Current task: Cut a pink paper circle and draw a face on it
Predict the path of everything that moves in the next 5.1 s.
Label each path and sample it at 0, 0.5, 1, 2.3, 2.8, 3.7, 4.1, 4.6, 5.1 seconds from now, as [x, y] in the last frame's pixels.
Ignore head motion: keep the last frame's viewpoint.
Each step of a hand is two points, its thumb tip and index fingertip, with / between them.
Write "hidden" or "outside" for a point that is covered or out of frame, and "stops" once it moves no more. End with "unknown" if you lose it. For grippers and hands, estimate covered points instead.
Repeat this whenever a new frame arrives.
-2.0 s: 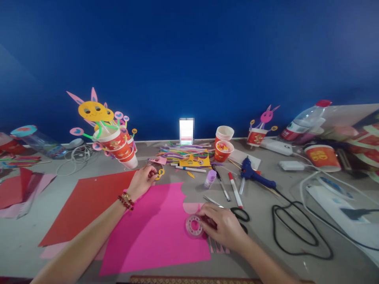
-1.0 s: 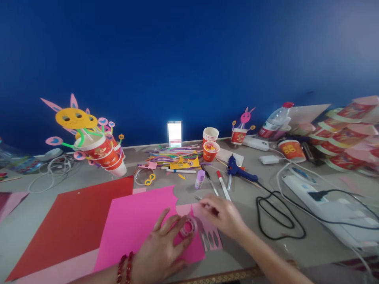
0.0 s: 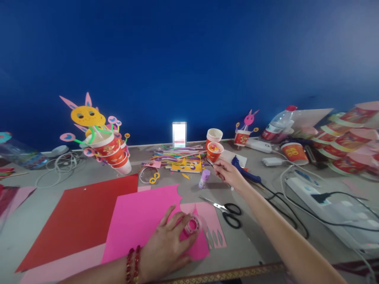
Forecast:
black and clear pen: [216, 168] [227, 165] [217, 211] [223, 225] [229, 238] [221, 245] [223, 224] [228, 222] hidden
left hand: [194, 258]/[201, 232] [193, 258]/[200, 232] [193, 258]/[201, 231] [192, 252]/[201, 230] [183, 242]/[202, 230] [180, 238]/[202, 231] [182, 238]/[203, 232] [183, 238]/[203, 232] [181, 230]/[201, 233]
right hand: [213, 165]/[216, 171] [228, 176]/[224, 170] [215, 210]/[211, 210] [211, 223]/[209, 229] [214, 234]/[211, 238] [208, 241]/[205, 244] [211, 226]/[210, 234] [214, 222]/[213, 230] unknown

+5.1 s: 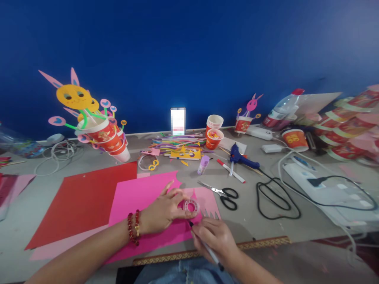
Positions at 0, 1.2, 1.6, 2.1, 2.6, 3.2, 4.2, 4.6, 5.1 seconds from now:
black and clear pen: hidden [212, 225] [212, 226] [214, 222] [177, 191] [175, 197] [179, 185] [187, 184] [200, 183]
left hand: [180, 212]/[200, 215] [184, 215]/[197, 214] [191, 229]/[196, 213] [194, 236]/[198, 217] [195, 238]/[198, 217] stops

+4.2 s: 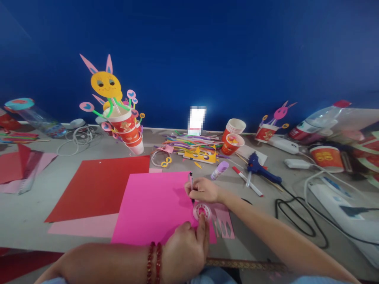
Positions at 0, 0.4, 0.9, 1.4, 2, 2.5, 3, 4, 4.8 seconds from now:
small clear tape roll: [202, 212] [202, 211] [202, 211] [203, 212] [190, 181] [181, 164] stops
black and clear pen: [192, 188] [201, 187] [214, 189] [232, 195] [225, 215] [224, 218] [229, 207] [233, 185] [232, 185]
left hand: [205, 244]/[209, 223] [206, 244]/[209, 221] [207, 246]/[209, 223] [207, 244]/[209, 222] [184, 186]/[186, 182] [179, 168]/[183, 168] [196, 206]/[194, 195] [194, 218]/[194, 200] [198, 219]/[197, 201]
right hand: [192, 195]/[195, 198] [198, 193]/[199, 198] [209, 193]/[210, 198] [220, 195]/[217, 199] [219, 208]/[208, 197] [217, 210]/[207, 199] [228, 206]/[214, 194] [239, 191]/[230, 187] [230, 165]/[227, 166]

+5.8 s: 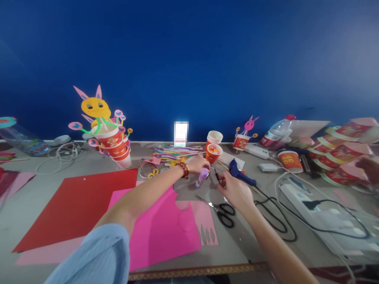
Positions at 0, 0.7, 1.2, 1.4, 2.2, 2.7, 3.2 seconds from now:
black and clear pen: [220, 181] [222, 182] [197, 192] [198, 192] [216, 202] [214, 190] [214, 190]
clear pen cap: hidden [197, 152] [182, 169] [185, 174] [208, 187] [206, 181] [206, 181]
left hand: [211, 170]/[211, 166] [199, 153]/[198, 152] [185, 165]/[180, 166] [189, 172]/[182, 170] [189, 210]/[188, 195] [172, 247]/[178, 217] [167, 263]/[173, 230]
right hand: [221, 184]/[221, 180] [224, 187]/[223, 179] [200, 197]/[197, 190] [201, 197]/[197, 190] [219, 207]/[216, 202] [219, 191]/[217, 190] [192, 206]/[187, 208]

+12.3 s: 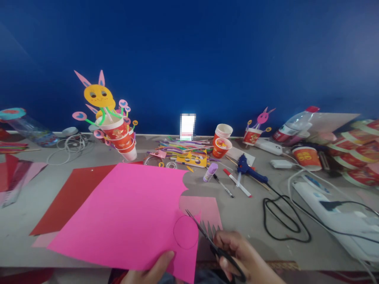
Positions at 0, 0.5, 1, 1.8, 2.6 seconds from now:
bright pink paper sheet: hidden [136, 213] [137, 213] [140, 215] [145, 209]
right hand: [214, 261]/[224, 258] [217, 259]/[225, 258] [217, 259]/[227, 259] [224, 262]/[232, 260] [220, 251]/[232, 251]

